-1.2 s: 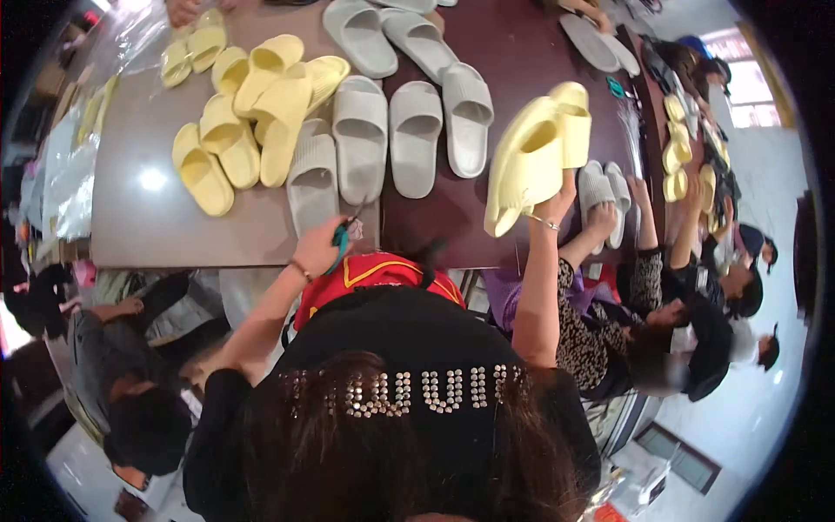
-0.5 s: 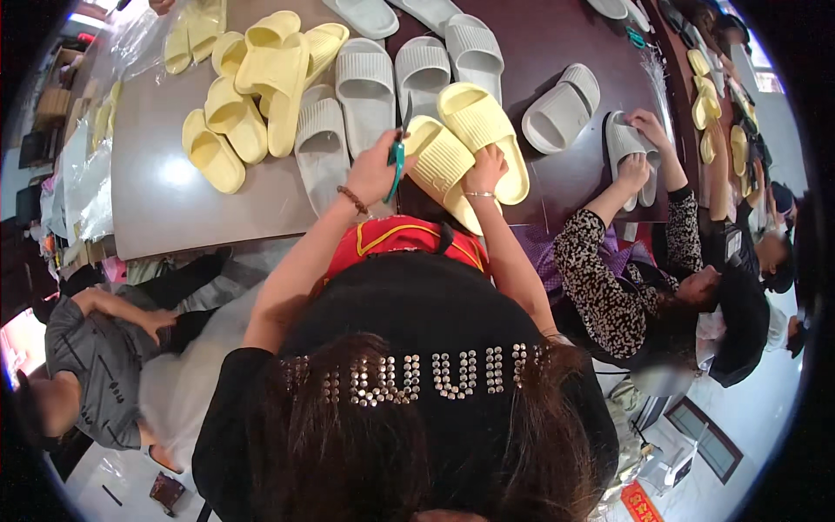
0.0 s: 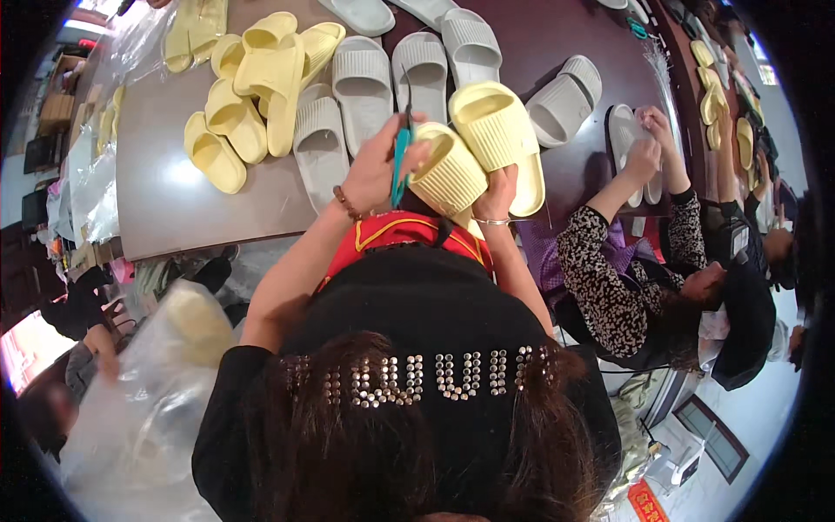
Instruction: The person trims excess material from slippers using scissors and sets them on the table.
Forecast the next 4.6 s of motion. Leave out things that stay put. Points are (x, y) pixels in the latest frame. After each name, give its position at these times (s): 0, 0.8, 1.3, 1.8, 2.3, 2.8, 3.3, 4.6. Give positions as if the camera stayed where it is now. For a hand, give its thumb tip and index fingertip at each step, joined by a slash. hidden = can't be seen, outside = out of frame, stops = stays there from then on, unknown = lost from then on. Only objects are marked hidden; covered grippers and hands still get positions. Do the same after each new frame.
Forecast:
teal-handled scissors: (403, 141) (442, 193) (367, 136) (346, 145) (403, 132) (401, 140) (363, 157) (361, 173)
yellow slipper: (446, 174) (435, 156) (441, 168) (422, 172) (427, 175) (445, 177) (446, 135) (547, 86)
yellow slipper: (500, 141) (508, 144) (500, 146) (477, 149) (477, 149) (498, 132) (528, 87) (572, 51)
left hand: (422, 148)/(417, 121) (441, 175)/(470, 182) (372, 106)/(392, 92) (356, 131)/(354, 114) (418, 144)/(414, 121) (417, 154)/(413, 124) (376, 146)/(365, 132) (377, 170)/(369, 153)
right hand: (473, 167)/(484, 148) (478, 175)/(488, 151) (478, 170)/(482, 148) (435, 202)/(433, 200) (380, 275)/(356, 267) (519, 160)/(525, 150) (482, 150)/(504, 132) (566, 89)/(571, 88)

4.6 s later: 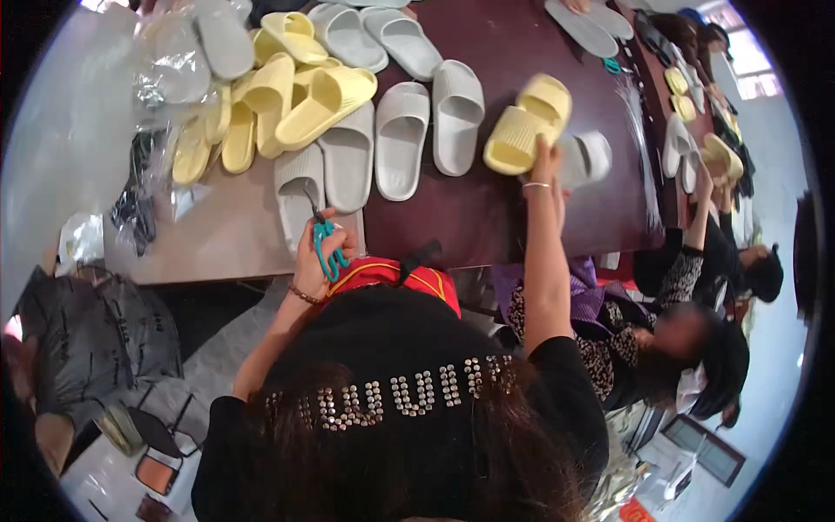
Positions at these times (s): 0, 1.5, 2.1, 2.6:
teal-handled scissors: (324, 235) (341, 191) (365, 207) (402, 237)
yellow slipper: (545, 104) (552, 129) stops
grey slipper: (402, 138) (421, 198) (413, 202) (410, 203)
grey slipper: (457, 115) (450, 165) (458, 195) (464, 220)
left hand: (340, 233)/(332, 213) (338, 204)/(347, 184) (380, 210)/(370, 190) (404, 249)/(403, 243)
right hand: (538, 136)/(543, 135) (455, 190)/(460, 174) (443, 210)/(448, 198) (453, 220)/(455, 218)

